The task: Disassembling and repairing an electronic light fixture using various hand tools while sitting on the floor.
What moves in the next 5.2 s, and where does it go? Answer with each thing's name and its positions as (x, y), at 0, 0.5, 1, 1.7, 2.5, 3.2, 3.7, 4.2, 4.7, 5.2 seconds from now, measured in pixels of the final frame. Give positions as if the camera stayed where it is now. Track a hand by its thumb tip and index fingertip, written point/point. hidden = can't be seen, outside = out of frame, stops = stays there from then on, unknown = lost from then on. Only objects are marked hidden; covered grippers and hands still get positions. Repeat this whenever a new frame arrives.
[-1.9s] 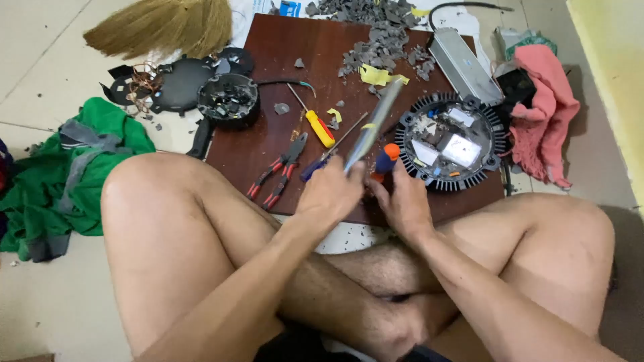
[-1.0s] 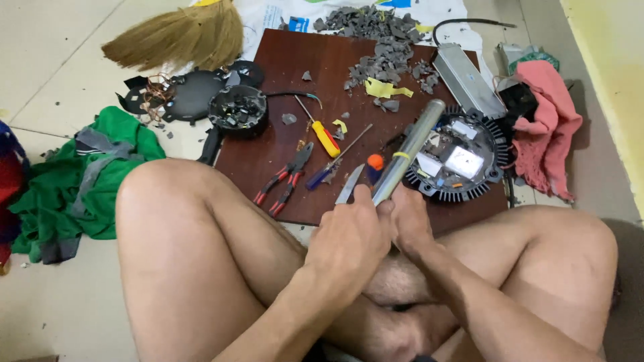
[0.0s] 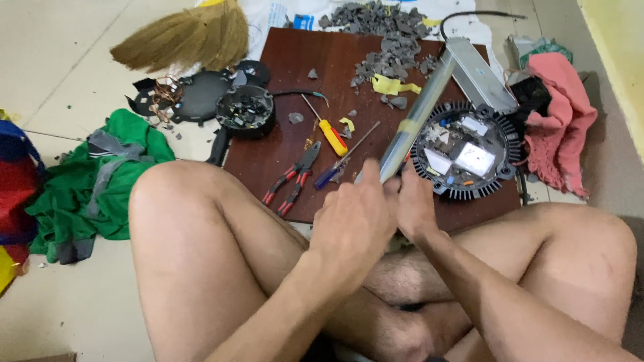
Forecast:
silver metal tube with yellow band: (404, 137) (413, 126) (406, 145) (411, 129) (411, 148) (410, 133) (341, 137) (350, 178) stops
blue and orange screwdriver: hidden hidden hidden hidden hidden hidden (439, 173) (406, 183) (394, 181) (394, 181)
left hand: (394, 181)/(374, 186) (405, 174)/(383, 179) (393, 183)/(376, 197) (405, 170)/(384, 181) (391, 201)/(377, 199) (399, 181)/(379, 178) (339, 156)/(322, 152) (348, 170)/(347, 161) (372, 209)/(368, 191) (373, 211)/(368, 193)
right hand: (392, 188)/(397, 175) (379, 185)/(394, 171) (397, 165)/(387, 188) (380, 186)/(390, 177) (402, 162)/(395, 174) (384, 178)/(387, 179) (409, 176)/(422, 182) (404, 199)/(428, 195) (383, 201)/(384, 198) (381, 202)/(380, 199)

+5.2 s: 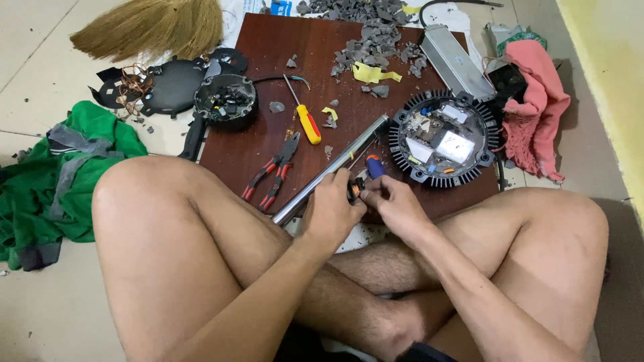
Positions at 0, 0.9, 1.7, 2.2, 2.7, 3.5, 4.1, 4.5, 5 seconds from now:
blue and orange screwdriver: (376, 171) (376, 171) (376, 171) (376, 171) (376, 171) (373, 173) (397, 164) (401, 166) (395, 165)
small black transformer with copper coil: (355, 189) (350, 184) (361, 188) (362, 188) (366, 184) (362, 200) stops
left hand: (357, 202)/(351, 184) (354, 202)/(351, 178) (359, 199)/(357, 180) (354, 191)/(357, 179) (356, 183)/(356, 180) (356, 200)/(360, 188) (360, 208)/(350, 200) (346, 196)/(349, 192) (359, 215)/(354, 197)
right hand: (364, 193)/(364, 189) (377, 179)/(373, 186) (363, 188)/(364, 186) (367, 189)/(366, 178) (374, 179)/(370, 183) (377, 183)/(379, 180) (384, 176)/(396, 179) (390, 173)/(397, 181) (381, 178)/(392, 175)

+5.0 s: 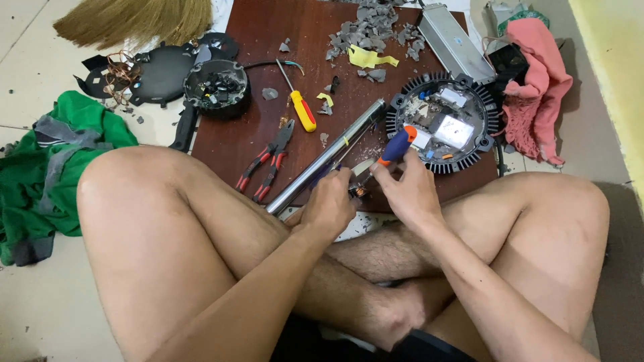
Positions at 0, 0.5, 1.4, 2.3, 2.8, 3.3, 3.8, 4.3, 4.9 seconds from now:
silver metal tube with yellow band: (326, 156) (326, 156) (326, 156) (324, 151) (327, 155) (346, 80) (362, 154) (343, 133) (314, 144)
blue and orange screwdriver: (391, 152) (372, 160) (370, 155) (387, 148) (369, 153) (371, 148) (378, 152) (386, 155) (390, 165)
small black transformer with copper coil: (357, 190) (356, 187) hidden (364, 167) stops
left hand: (355, 204)/(350, 185) (354, 198)/(353, 185) (328, 170)/(327, 159) (320, 170)/(308, 166) (317, 177)/(310, 171) (348, 100)/(332, 124) (365, 182)/(342, 197) (348, 159)/(328, 178) (313, 157)/(298, 148)
right hand: (377, 166)/(388, 162) (363, 178)/(376, 167) (356, 176)/(369, 160) (379, 160)/(392, 157) (354, 169)/(369, 157) (361, 163)/(370, 154) (364, 175)/(371, 158) (366, 166)/(380, 164) (388, 184)/(404, 185)

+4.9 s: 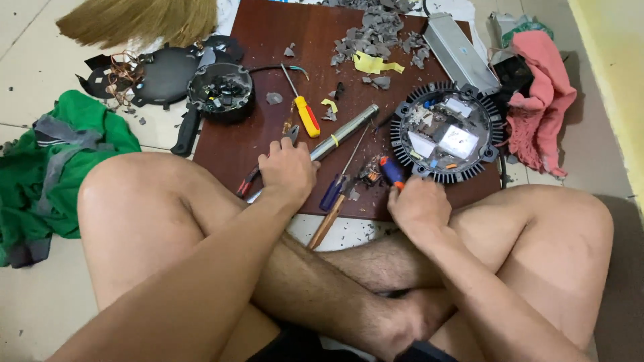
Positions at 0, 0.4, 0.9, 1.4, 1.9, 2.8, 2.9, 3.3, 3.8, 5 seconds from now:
blue and orange screwdriver: (393, 174) (394, 172) (395, 170) (395, 170) (395, 170) (395, 170) (395, 170) (395, 170) (395, 170) (412, 154)
small black transformer with copper coil: (369, 175) (359, 178) (352, 186) (349, 188) (349, 185) (364, 182) (362, 182) (363, 181) (361, 194) (365, 203)
left hand: (315, 164)/(300, 155) (340, 175)/(335, 168) (361, 198)/(362, 174) (356, 200)/(355, 176) (362, 194)/(351, 176) (359, 180)/(352, 176) (364, 186)/(354, 175) (355, 180)/(355, 173) (365, 208)/(358, 193) (370, 216)/(357, 200)
right hand: (391, 192)/(407, 194) (371, 190)/(367, 173) (363, 191)/(364, 182) (364, 192)/(363, 185) (375, 179)/(375, 172) (372, 180)/(367, 176) (369, 178)/(364, 175) (369, 181)/(365, 173) (366, 190)/(370, 184) (387, 173)/(393, 174)

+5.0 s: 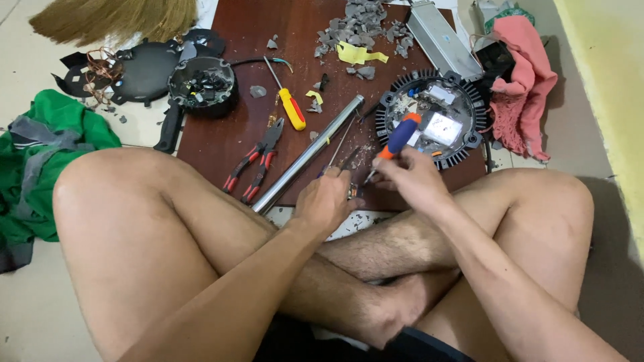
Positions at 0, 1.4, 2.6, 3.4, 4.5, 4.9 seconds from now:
silver metal tube with yellow band: (309, 154) (309, 154) (309, 154) (316, 148) (386, 143) (382, 158)
blue and orange screwdriver: (396, 141) (395, 155) (385, 153) (373, 158) hidden hidden
left hand: (358, 204)/(345, 189) (346, 196)/(344, 181) (351, 194)/(350, 172) (301, 168)/(295, 160) (373, 196)/(336, 204) (372, 204)/(339, 219)
right hand: (373, 160)/(379, 161) (373, 166)/(382, 168) (361, 170)/(376, 171) (346, 175)/(367, 173) (368, 180)/(370, 159) (377, 169)/(355, 179)

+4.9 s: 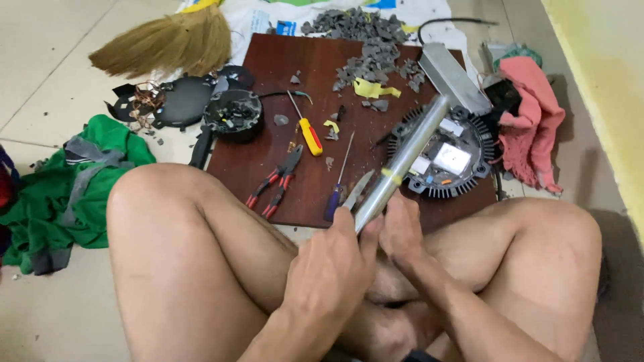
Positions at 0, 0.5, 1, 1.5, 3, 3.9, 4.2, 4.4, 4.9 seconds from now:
silver metal tube with yellow band: (387, 183) (391, 131) (390, 100) (319, 156) (314, 171) stops
blue and orange screwdriver: hidden hidden (396, 181) (375, 191) (407, 176) (410, 177) (399, 178) (391, 178) (394, 181)
left hand: (378, 224)/(348, 237) (388, 177)/(355, 197) (387, 146)/(356, 175) (323, 164)/(303, 160) (354, 218)/(358, 199) (357, 220)/(353, 205) (355, 224)/(353, 207) (355, 223)/(355, 207) (349, 218)/(352, 206)
right hand: (385, 194)/(365, 203) (371, 204)/(371, 195) (377, 194)/(384, 191) (366, 208)/(365, 197) (394, 176)/(389, 187) (389, 181)/(394, 187) (377, 190)/(389, 190) (370, 191)/(384, 190) (375, 195)/(388, 194)

